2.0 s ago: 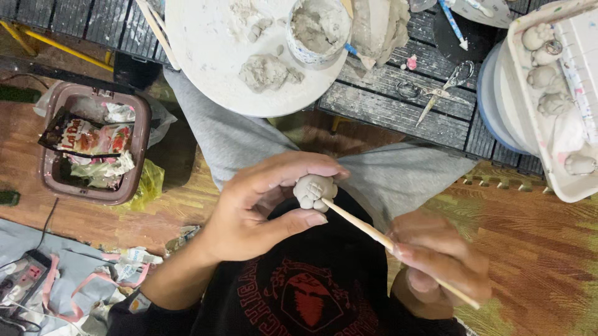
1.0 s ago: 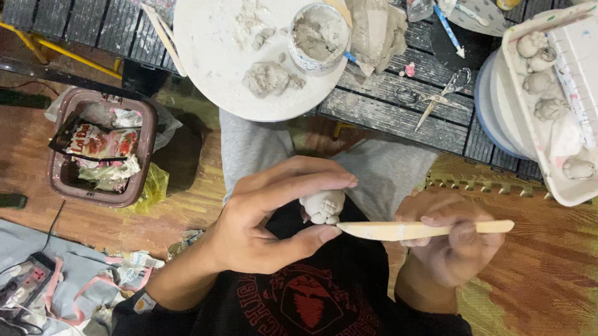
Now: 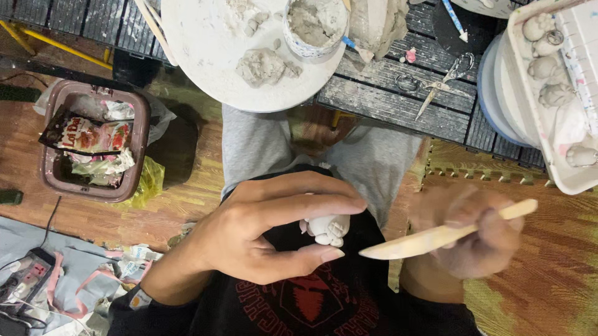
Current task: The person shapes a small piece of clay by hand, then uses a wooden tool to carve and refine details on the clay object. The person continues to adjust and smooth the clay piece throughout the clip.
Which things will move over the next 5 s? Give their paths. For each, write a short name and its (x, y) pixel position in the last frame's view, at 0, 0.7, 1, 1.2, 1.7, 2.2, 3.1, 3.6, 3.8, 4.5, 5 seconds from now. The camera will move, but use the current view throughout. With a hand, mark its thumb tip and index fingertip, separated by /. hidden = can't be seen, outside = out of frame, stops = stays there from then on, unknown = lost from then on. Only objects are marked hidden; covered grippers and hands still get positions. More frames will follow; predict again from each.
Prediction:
small gray clay figurine: (329, 228) (321, 218) (322, 212) (324, 215) (328, 216) (326, 204) (325, 209) (322, 204) (320, 205) (311, 203) (307, 206)
wooden sculpting knife: (448, 233) (426, 279) (404, 282) (410, 286) (413, 280) (436, 226) (439, 226) (436, 243) (432, 236) (415, 249) (394, 263)
left hand: (331, 253)/(348, 206) (327, 247)/(344, 197) (328, 245)/(344, 192) (328, 247)/(344, 196) (330, 248)/(342, 201) (327, 232)/(335, 196) (328, 237)/(332, 208) (327, 232)/(329, 204) (326, 230)/(329, 204) (311, 237)/(312, 196) (308, 240)/(305, 202)
right hand: (496, 223)/(459, 227) (438, 299)/(424, 279) (399, 308)/(402, 292) (415, 314)/(414, 293) (444, 331)/(417, 287) (479, 230)/(450, 222) (476, 224)/(447, 222) (473, 244)/(445, 234) (466, 244)/(441, 235) (437, 269)/(420, 253) (406, 286)/(399, 264)

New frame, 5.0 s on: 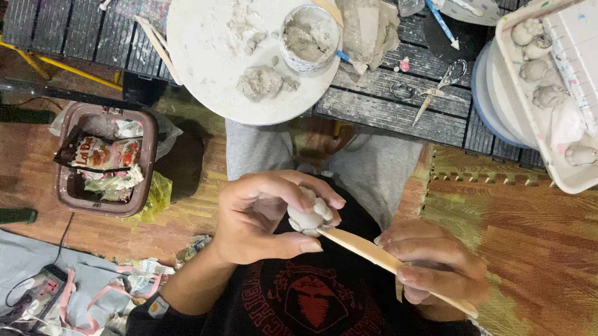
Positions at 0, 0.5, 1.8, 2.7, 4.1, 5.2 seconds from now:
small gray clay figurine: (307, 213) (308, 200) (316, 170) (325, 177) (324, 179) (326, 205)
wooden sculpting knife: (397, 268) (385, 257) (417, 201) (431, 206) (413, 221) (410, 254)
left hand: (310, 246)/(306, 209) (310, 229)/(305, 193) (308, 178)/(318, 145) (308, 174)/(336, 155) (304, 172)/(346, 151) (315, 238)/(333, 177)
right hand: (410, 290)/(402, 268) (388, 278)/(390, 261) (422, 205)/(422, 197) (435, 208)/(431, 200) (425, 260)/(424, 231) (432, 262)/(412, 250)

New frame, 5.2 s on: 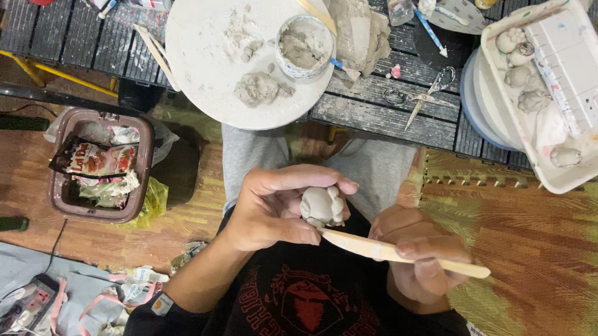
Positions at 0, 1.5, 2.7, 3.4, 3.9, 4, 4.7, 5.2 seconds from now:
small gray clay figurine: (322, 206) (323, 223) (320, 222) (316, 203) (319, 199) (321, 198) (324, 216) (323, 221)
wooden sculpting knife: (405, 254) (406, 256) (412, 247) (428, 247) (423, 237) (416, 235) stops
left hand: (311, 239)/(329, 179) (312, 264)/(329, 200) (321, 256)/(333, 206) (321, 232)/(330, 185) (321, 224)/(341, 183) (324, 226)/(345, 183) (327, 245)/(343, 196) (326, 249)/(343, 204)
right hand: (426, 262)/(407, 250) (441, 256)/(412, 253) (441, 245)/(421, 237) (454, 249)/(428, 241) (443, 244)/(427, 236) (435, 244)/(420, 232) (436, 241)/(419, 230) (433, 235)/(416, 228)

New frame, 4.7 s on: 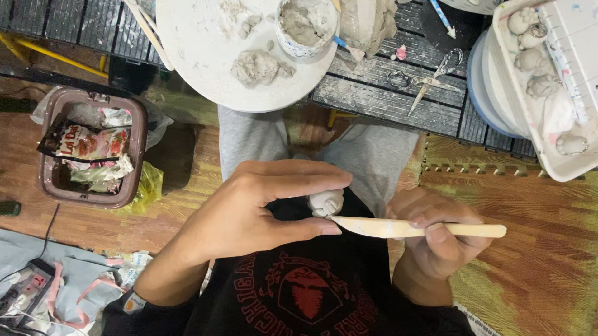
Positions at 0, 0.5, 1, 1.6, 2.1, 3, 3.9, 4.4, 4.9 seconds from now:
small gray clay figurine: (325, 203) (324, 208) (325, 207) (327, 207) (328, 208) (324, 209) (323, 214) (321, 216) (319, 218)
wooden sculpting knife: (418, 228) (417, 226) (430, 231) (427, 228) (419, 231) (424, 243) (428, 252) stops
left hand: (328, 232)/(346, 183) (326, 236)/(345, 190) (330, 241)/(342, 194) (331, 238)/(345, 196) (332, 240)/(346, 198) (330, 243)/(342, 199) (326, 243)/(340, 201) (325, 243)/(338, 207) (324, 245)/(335, 209)
right hand: (438, 228)/(421, 217) (435, 222)/(418, 216) (452, 225)/(432, 222) (446, 224)/(424, 220) (442, 227)/(424, 219) (438, 241)/(428, 235) (435, 248)/(423, 242) (435, 248)/(422, 240) (437, 247)/(429, 236)

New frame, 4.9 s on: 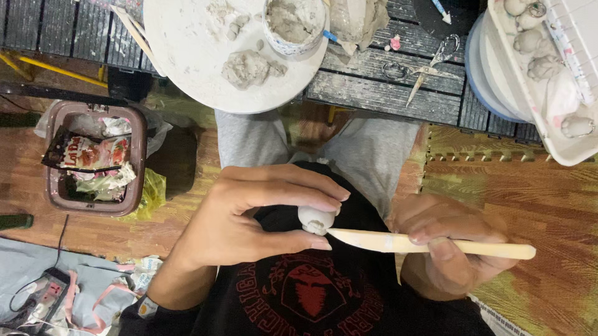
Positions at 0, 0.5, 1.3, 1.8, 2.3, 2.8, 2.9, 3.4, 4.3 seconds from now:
small gray clay figurine: (317, 217) (314, 214) (313, 227) (306, 197) (334, 196) (337, 234) (336, 241) (324, 208) (321, 217)
wooden sculpting knife: (430, 245) (439, 247) (417, 251) (440, 238) (389, 170) (389, 207) (384, 212) (444, 224) (448, 260)
left hand: (324, 244)/(332, 207) (316, 241)/(323, 208) (304, 257)/(309, 215) (286, 202)/(324, 169) (337, 197)/(349, 174) (320, 254)/(347, 198) (320, 227)/(349, 197) (315, 228)/(330, 187) (315, 245)/(328, 203)
right hand: (440, 240)/(431, 229) (455, 246)/(440, 239) (436, 252)/(421, 248) (455, 260)/(445, 251) (333, 223)/(365, 193) (346, 254)/(377, 235) (345, 254)/(372, 237) (461, 243)/(446, 228) (443, 267)/(432, 249)

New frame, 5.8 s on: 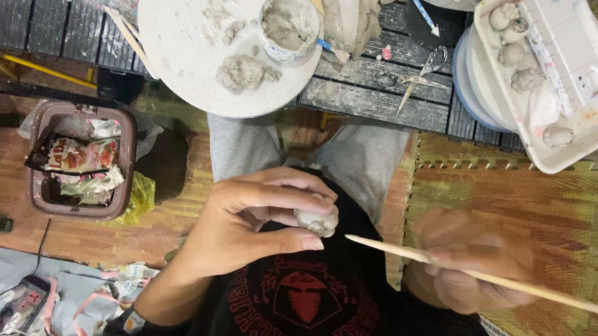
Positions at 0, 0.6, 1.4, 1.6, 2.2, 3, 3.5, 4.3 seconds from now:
small gray clay figurine: (317, 217) (317, 217) (316, 216) (317, 217) (317, 220) (318, 211) (319, 205) (317, 190)
wooden sculpting knife: (464, 270) (445, 257) (448, 261) (436, 254) (435, 239) (432, 238) (431, 259) (423, 212)
left hand: (313, 244)/(326, 207) (311, 245)/(323, 211) (306, 239)/(319, 208) (305, 239)/(318, 208) (303, 234)/(319, 205) (304, 227)/(318, 198) (302, 218)/(316, 191) (300, 198)/(313, 174)
right hand: (441, 283)/(438, 260) (427, 263)/(427, 237) (422, 267)/(436, 244) (413, 259)/(415, 241) (418, 241)/(413, 226) (420, 236)/(411, 221) (403, 248)/(405, 233) (411, 211)/(400, 204)

